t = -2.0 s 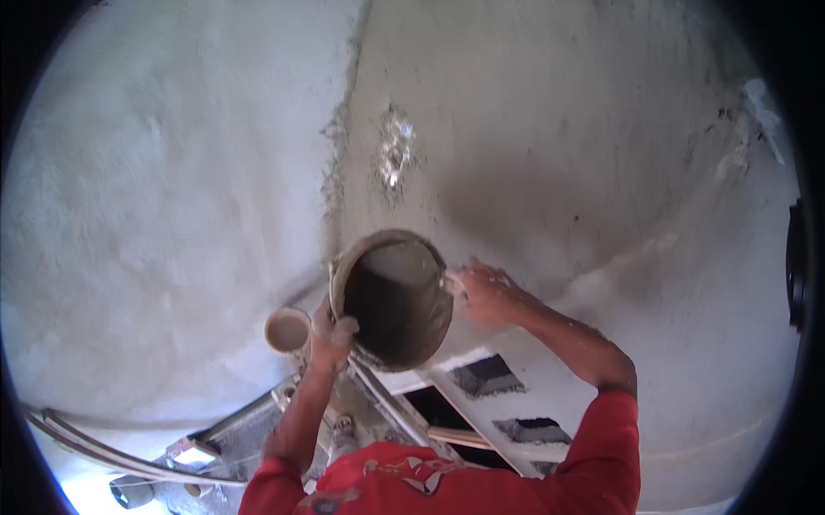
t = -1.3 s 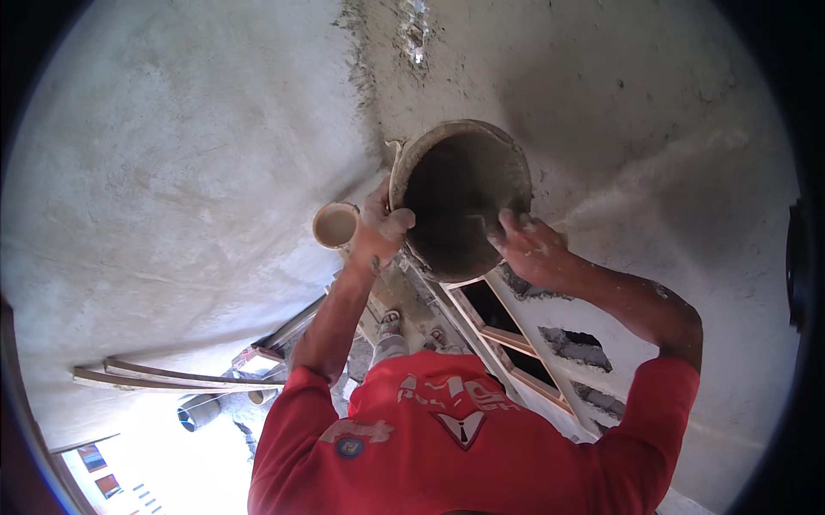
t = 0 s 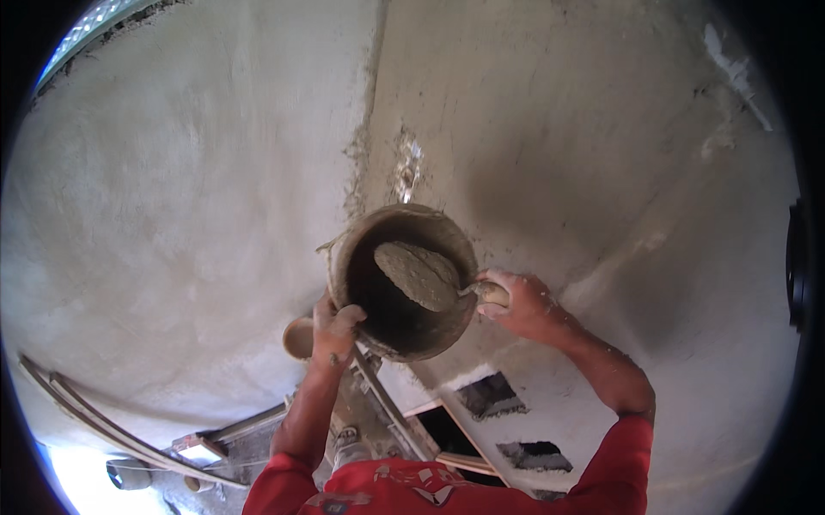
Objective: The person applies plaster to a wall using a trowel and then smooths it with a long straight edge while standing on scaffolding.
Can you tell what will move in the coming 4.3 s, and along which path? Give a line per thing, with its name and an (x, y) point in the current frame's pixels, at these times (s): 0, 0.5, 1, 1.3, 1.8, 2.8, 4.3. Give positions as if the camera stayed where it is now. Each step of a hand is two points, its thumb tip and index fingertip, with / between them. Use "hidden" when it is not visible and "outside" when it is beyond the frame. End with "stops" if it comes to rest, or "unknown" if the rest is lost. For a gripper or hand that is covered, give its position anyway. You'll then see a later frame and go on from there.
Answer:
plaster-coated mortar bucket: (402, 282) (330, 292) (374, 322) (401, 334) (399, 317) (413, 330) (397, 301)
wooden-handled trowel: (446, 285) (436, 103) (580, 248) (445, 357) (401, 330) (445, 323) (417, 331)
left hand: (360, 314)/(362, 281) (290, 332)/(289, 298) (338, 351)/(337, 321) (371, 368)/(364, 337) (368, 358)/(364, 328) (381, 355)/(379, 326) (367, 325)/(361, 282)
right hand: (486, 309)/(486, 280) (517, 130)/(502, 104) (561, 243)/(572, 220) (459, 378)/(453, 372) (409, 358)/(403, 333) (460, 353)/(455, 342) (422, 346)/(425, 330)

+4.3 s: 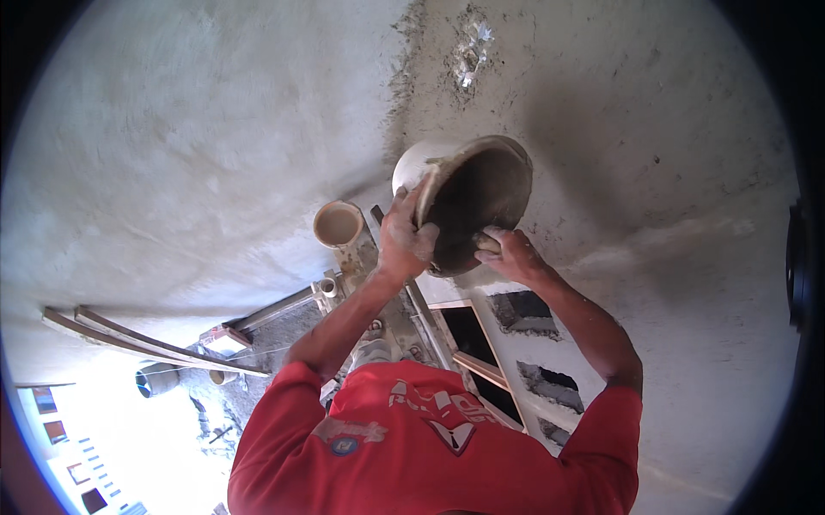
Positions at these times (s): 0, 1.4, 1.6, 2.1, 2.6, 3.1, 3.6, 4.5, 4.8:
plaster-coated mortar bucket: (467, 202) (352, 159) (373, 163) (423, 153) (416, 164) (442, 173) (457, 169) (478, 182) (484, 165)
wooden-handled trowel: (477, 236) hidden (573, 56) (442, 190) (474, 177) (457, 184) (497, 186) (503, 208) (483, 200)
left hand: (427, 226)/(426, 174) (313, 199)/(315, 175) (337, 199)/(335, 173) (392, 208)/(376, 173) (362, 200)/(365, 166) (390, 202)/(391, 169) (410, 205)/(404, 164) (443, 222)/(445, 167) (436, 197)/(430, 153)

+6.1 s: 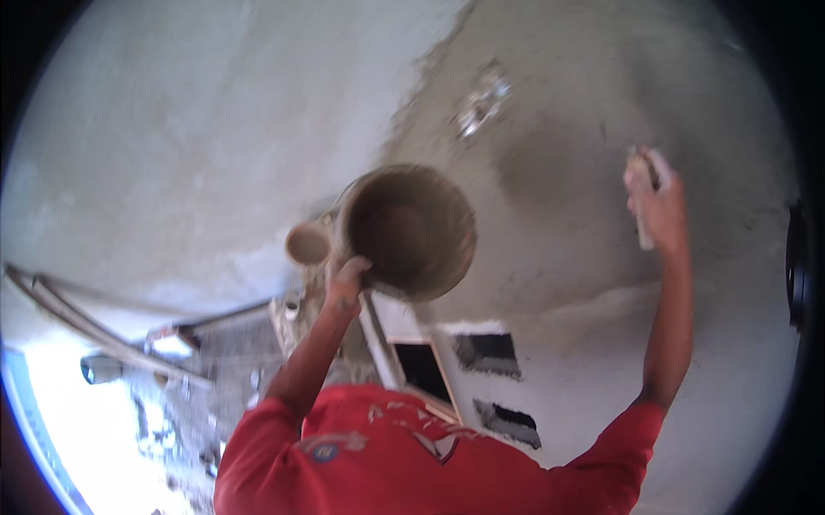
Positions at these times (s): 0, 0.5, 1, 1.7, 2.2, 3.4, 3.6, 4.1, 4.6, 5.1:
plaster-coated mortar bucket: (406, 232) (424, 316) (379, 323) (330, 316) (331, 304) stops
wooden-handled trowel: (639, 178) (469, 349) (432, 327) (332, 264) (321, 247) hidden hidden hidden (358, 295) (358, 295)
long straight edge: (382, 350) (382, 350) (382, 350) (382, 350) (382, 350) (382, 350) (382, 350) (398, 401) (394, 376) (410, 369)
left hand: (367, 264)/(372, 246) (399, 331)/(395, 314) (365, 344)/(361, 338) (321, 333)/(320, 332) (323, 325)/(321, 320) (397, 347)/(404, 343) (395, 353)/(398, 347) (367, 342)/(375, 331) (383, 329)/(380, 328) (395, 324)/(393, 324)
right hand: (624, 176)/(630, 156) (475, 357)/(473, 340) (437, 342)/(433, 331) (343, 275)/(341, 278) (327, 248)/(324, 252) (400, 409)/(398, 409) (409, 424)/(410, 430) (421, 447)/(418, 445) (419, 445)/(428, 449) (449, 446)/(449, 444)

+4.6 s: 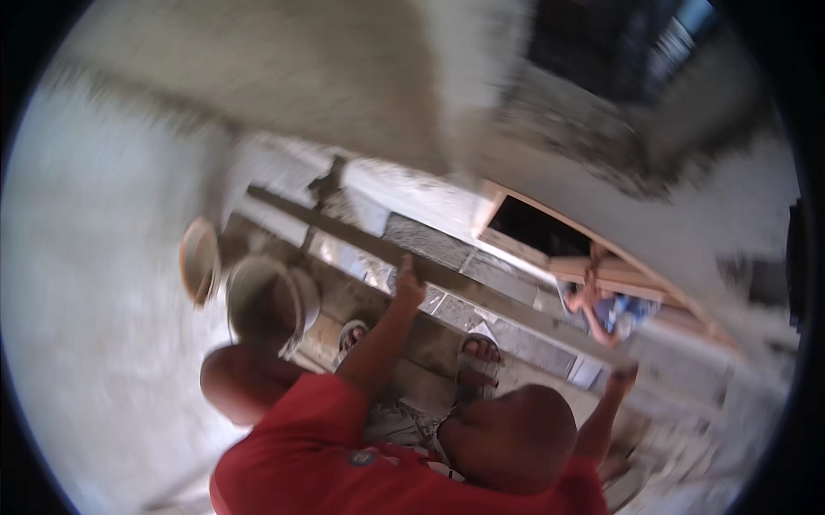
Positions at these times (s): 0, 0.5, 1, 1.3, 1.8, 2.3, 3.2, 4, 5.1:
long straight edge: (496, 303) (499, 277) (489, 243) (477, 239) (503, 224) (491, 234) (499, 227) (511, 226) (528, 268)
left hand: (406, 256)/(408, 256) (405, 235)/(410, 236) (392, 199)/(394, 203) (398, 195)/(399, 202) (415, 188)/(417, 193) (397, 193)/(399, 194) (406, 187)/(408, 188) (391, 177)/(398, 178) (418, 213)/(420, 203)
right hand: (614, 363)/(631, 359) (661, 336)/(656, 328) (627, 308)/(642, 302) (625, 305)/(639, 297) (650, 300)/(651, 297) (643, 297)/(639, 293) (679, 313)/(671, 306) (680, 309)/(673, 300) (709, 352)/(703, 342)

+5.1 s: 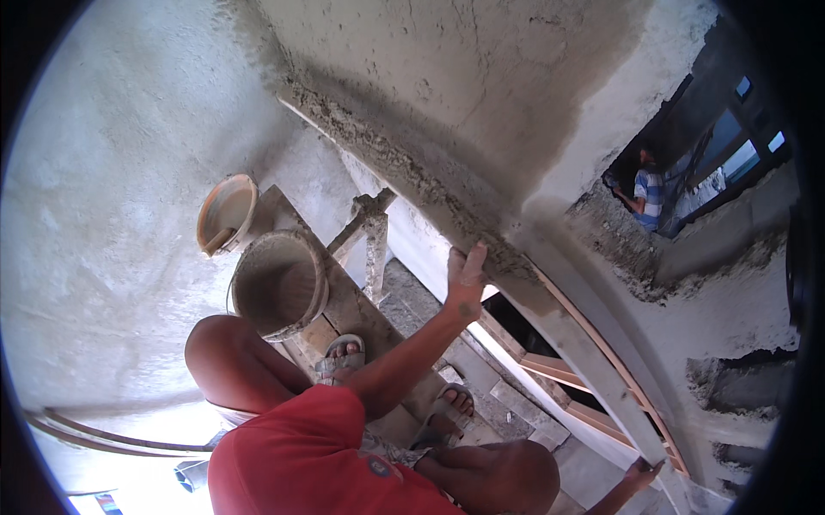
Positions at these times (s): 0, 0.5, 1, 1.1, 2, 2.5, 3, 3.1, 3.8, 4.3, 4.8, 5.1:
wooden-handled trowel: (222, 238) (222, 238) (222, 238) (222, 238) (222, 238) (220, 235) (221, 171) (269, 153) (496, 363) (458, 325) (444, 310) (414, 282)
long straight edge: (554, 322) (515, 364) (505, 393) (488, 362) (452, 328) (458, 327) (451, 319) (460, 330) (464, 338) stops
left hand: (482, 243)/(482, 237) (430, 281)/(434, 272) (416, 301)/(425, 296) (425, 299)/(431, 292) (439, 307)/(438, 304) (451, 303)/(449, 304) (441, 303)/(437, 296) (441, 303)/(440, 296) (422, 305)/(426, 294) (416, 298)/(430, 291) stops
right hand: (664, 463)/(660, 454) (588, 463)/(603, 465) (566, 467)/(577, 467) (564, 463)/(580, 464) (313, 262)/(307, 252) (218, 262)/(205, 256) (235, 148)/(249, 139) (301, 136)/(311, 141) (503, 393)/(495, 397) (461, 348)/(459, 355) (456, 329)/(451, 335) (430, 310)/(423, 308)

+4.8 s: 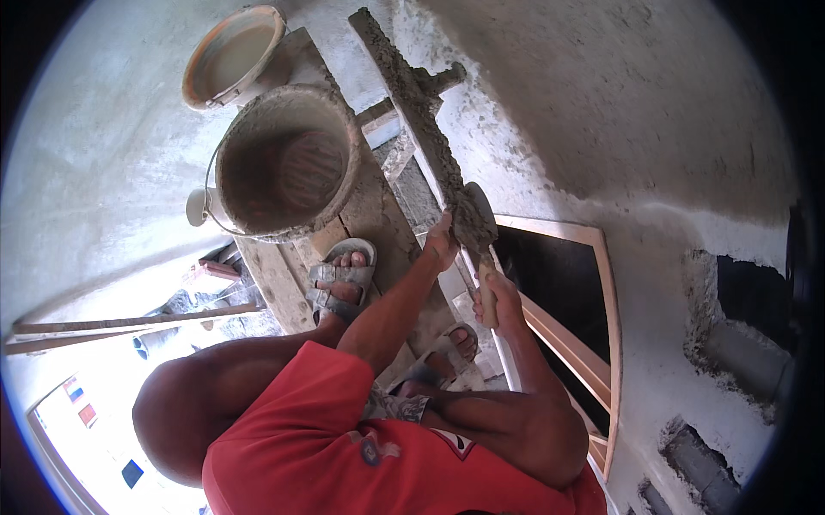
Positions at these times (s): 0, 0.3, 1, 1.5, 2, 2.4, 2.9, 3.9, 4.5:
wooden-handled trowel: (481, 246) (470, 216) (492, 235) (442, 193) (442, 160) (332, 164) (451, 193) (414, 104) (377, 131)
right hand: (490, 276)/(479, 277) (491, 264)/(476, 252) (493, 283)/(489, 279) (454, 217)/(444, 220) (461, 190)/(448, 191) (384, 207)/(393, 183) (458, 216)/(446, 217) (439, 137)/(425, 138) (406, 208)/(407, 185)

